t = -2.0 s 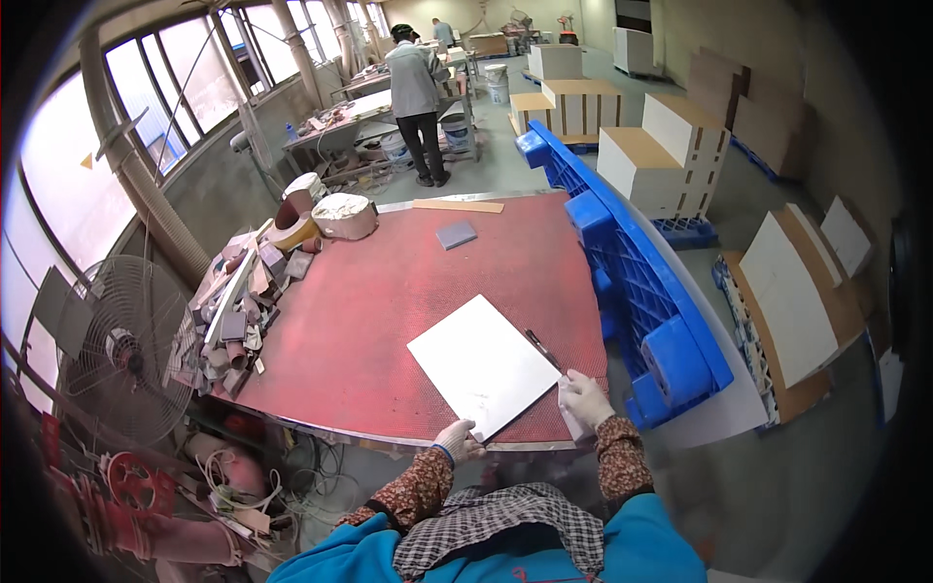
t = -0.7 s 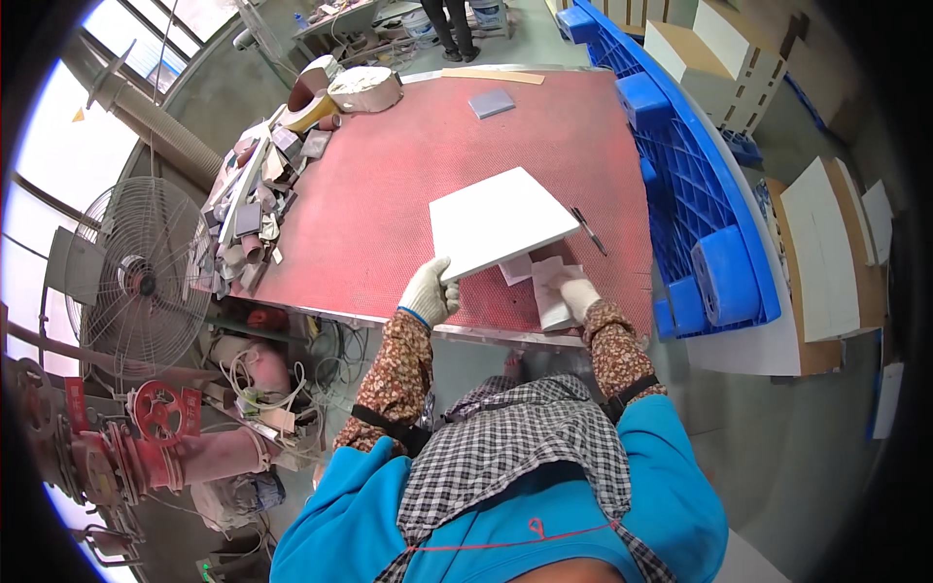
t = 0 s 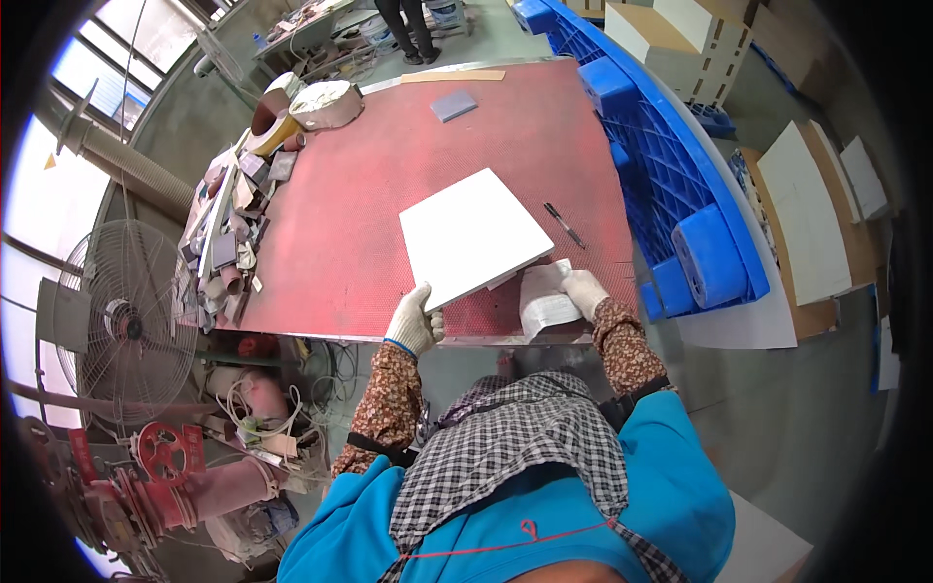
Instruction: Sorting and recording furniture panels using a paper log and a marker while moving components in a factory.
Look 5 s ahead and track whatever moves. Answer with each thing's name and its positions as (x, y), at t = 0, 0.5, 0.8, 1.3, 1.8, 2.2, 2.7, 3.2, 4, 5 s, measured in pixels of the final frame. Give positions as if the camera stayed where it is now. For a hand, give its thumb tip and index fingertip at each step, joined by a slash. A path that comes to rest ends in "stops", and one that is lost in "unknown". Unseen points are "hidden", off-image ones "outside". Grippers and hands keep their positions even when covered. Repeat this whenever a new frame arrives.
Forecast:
creased paper log sheet: (547, 297) (540, 346) (533, 309) (507, 312) (553, 297) (557, 292) (512, 331) (526, 329) (543, 312) (560, 307)
left hand: (426, 283)/(434, 296) (439, 295)/(447, 307) (431, 287)/(448, 298) (448, 283)/(470, 283) (461, 294)/(486, 305) (459, 291)/(489, 293) (462, 291)/(488, 294) (473, 291)/(495, 292) (466, 313)/(473, 325) (487, 301)/(470, 307)
right hand: (558, 286)/(561, 287) (540, 325)/(537, 328) (547, 296)/(548, 290) (522, 309)/(513, 315) (573, 290)/(580, 291) (552, 300)/(537, 301) (525, 332)/(514, 327) (534, 312)/(524, 315) (579, 286)/(586, 284) (621, 299)/(624, 291)

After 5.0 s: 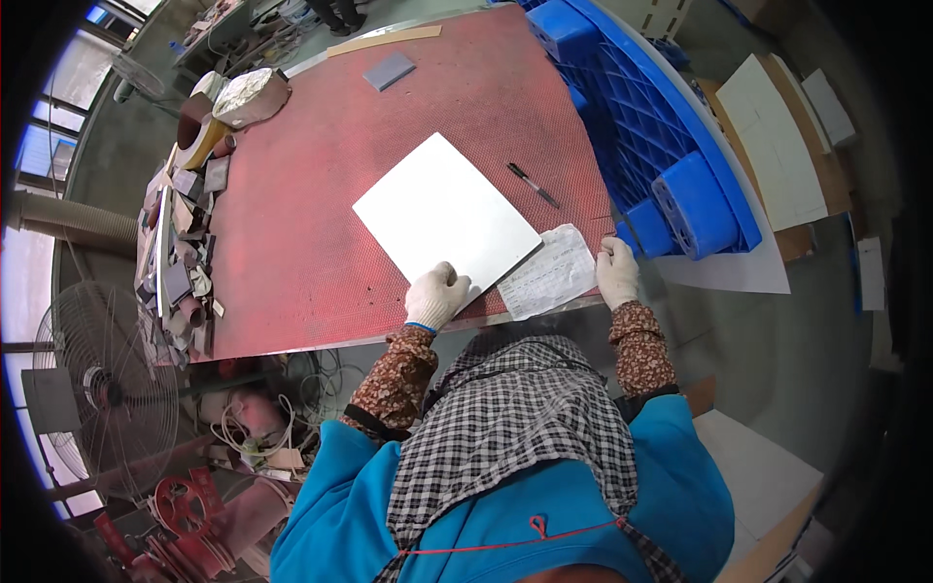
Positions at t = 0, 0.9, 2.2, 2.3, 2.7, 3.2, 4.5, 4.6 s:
left hand: (465, 276)/(448, 285) (473, 264)/(461, 267) (474, 258)/(464, 264) (474, 259)/(464, 264) (476, 259)/(464, 265) (476, 260)/(465, 266) (503, 202)/(496, 210) (510, 196)/(504, 203)
right hand: (605, 252)/(606, 243) (592, 267)/(588, 261) (597, 254)/(594, 254) (598, 254)/(593, 256) (598, 254)/(594, 255) (598, 253)/(593, 256) (623, 311)/(619, 310) (622, 319)/(619, 318)

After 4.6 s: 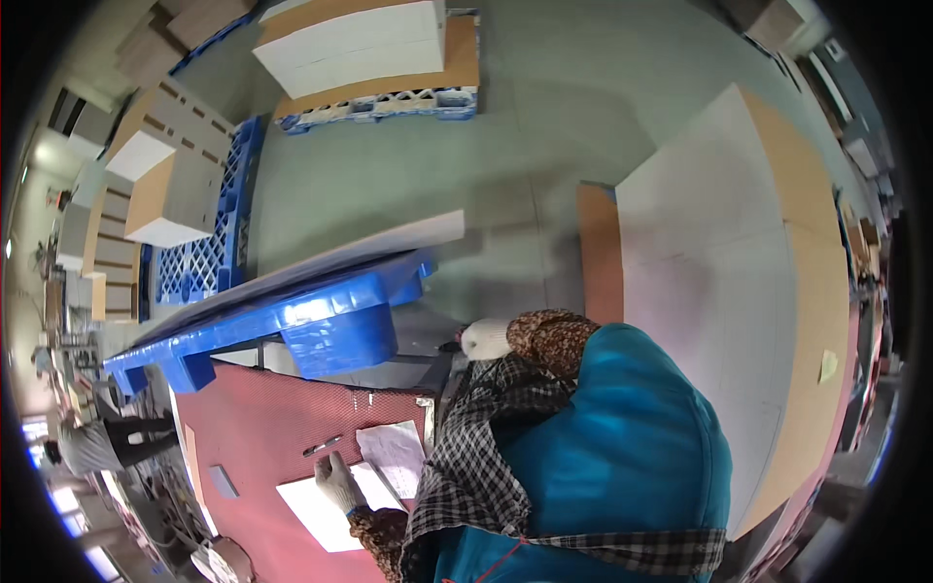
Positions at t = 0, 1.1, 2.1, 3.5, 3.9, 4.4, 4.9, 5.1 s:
blue plastic pallet: (274, 325) (255, 348) (308, 351) (244, 344) (242, 341) (247, 341) (251, 359) (244, 351)
large thin gray sheet: (299, 270) (298, 293) (293, 291) (264, 298) (258, 300) (259, 306) (295, 299) (295, 289)
left hand: (332, 452)/(338, 457) (250, 301)/(240, 332) (259, 308)/(241, 340) (264, 310)/(247, 340) (267, 307)/(247, 339) (263, 312)/(264, 328) (262, 322)/(240, 351) (259, 319)/(241, 339)
right hand: (475, 360)/(475, 356) (470, 264)/(447, 253) (449, 280)/(431, 268) (451, 266)/(421, 259) (448, 255)/(427, 255) (452, 258)/(426, 253) (440, 271)/(428, 267) (430, 272)/(433, 268)

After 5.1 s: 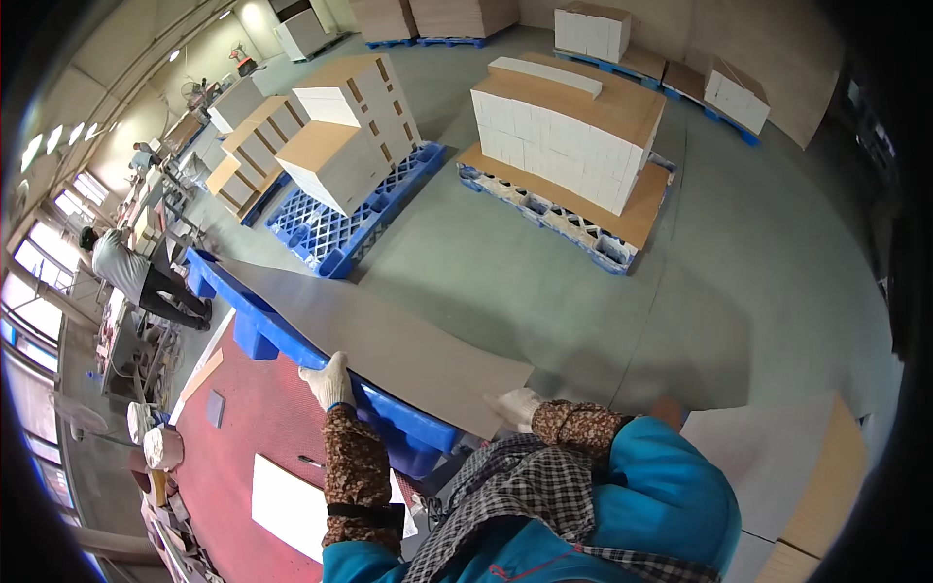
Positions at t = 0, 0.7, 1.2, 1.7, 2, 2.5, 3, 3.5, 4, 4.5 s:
blue plastic pallet: (306, 357) (309, 362) (310, 362) (293, 363) (302, 363) (308, 359) (310, 360) (274, 399) (227, 378) (227, 378)
large thin gray sheet: (379, 343) (371, 338) (372, 340) (378, 352) (376, 348) (375, 341) (376, 344) (368, 369) stops
left hand: (336, 356)/(311, 355) (337, 360)/(306, 361) (336, 361)/(306, 362) (333, 356)/(311, 353) (334, 357)/(308, 357) (336, 359)/(308, 361) (337, 360)/(309, 361) (317, 382)/(298, 390) (325, 357)/(275, 369) (374, 183)/(365, 199)
right hand: (490, 409)/(494, 404) (493, 407)/(500, 404) (507, 413)/(505, 406) (502, 416)/(502, 413) (507, 413)/(506, 407) (513, 414)/(511, 407) (513, 414)/(511, 405) (594, 357)/(588, 348) (573, 299)/(567, 296) (508, 193)/(510, 202)

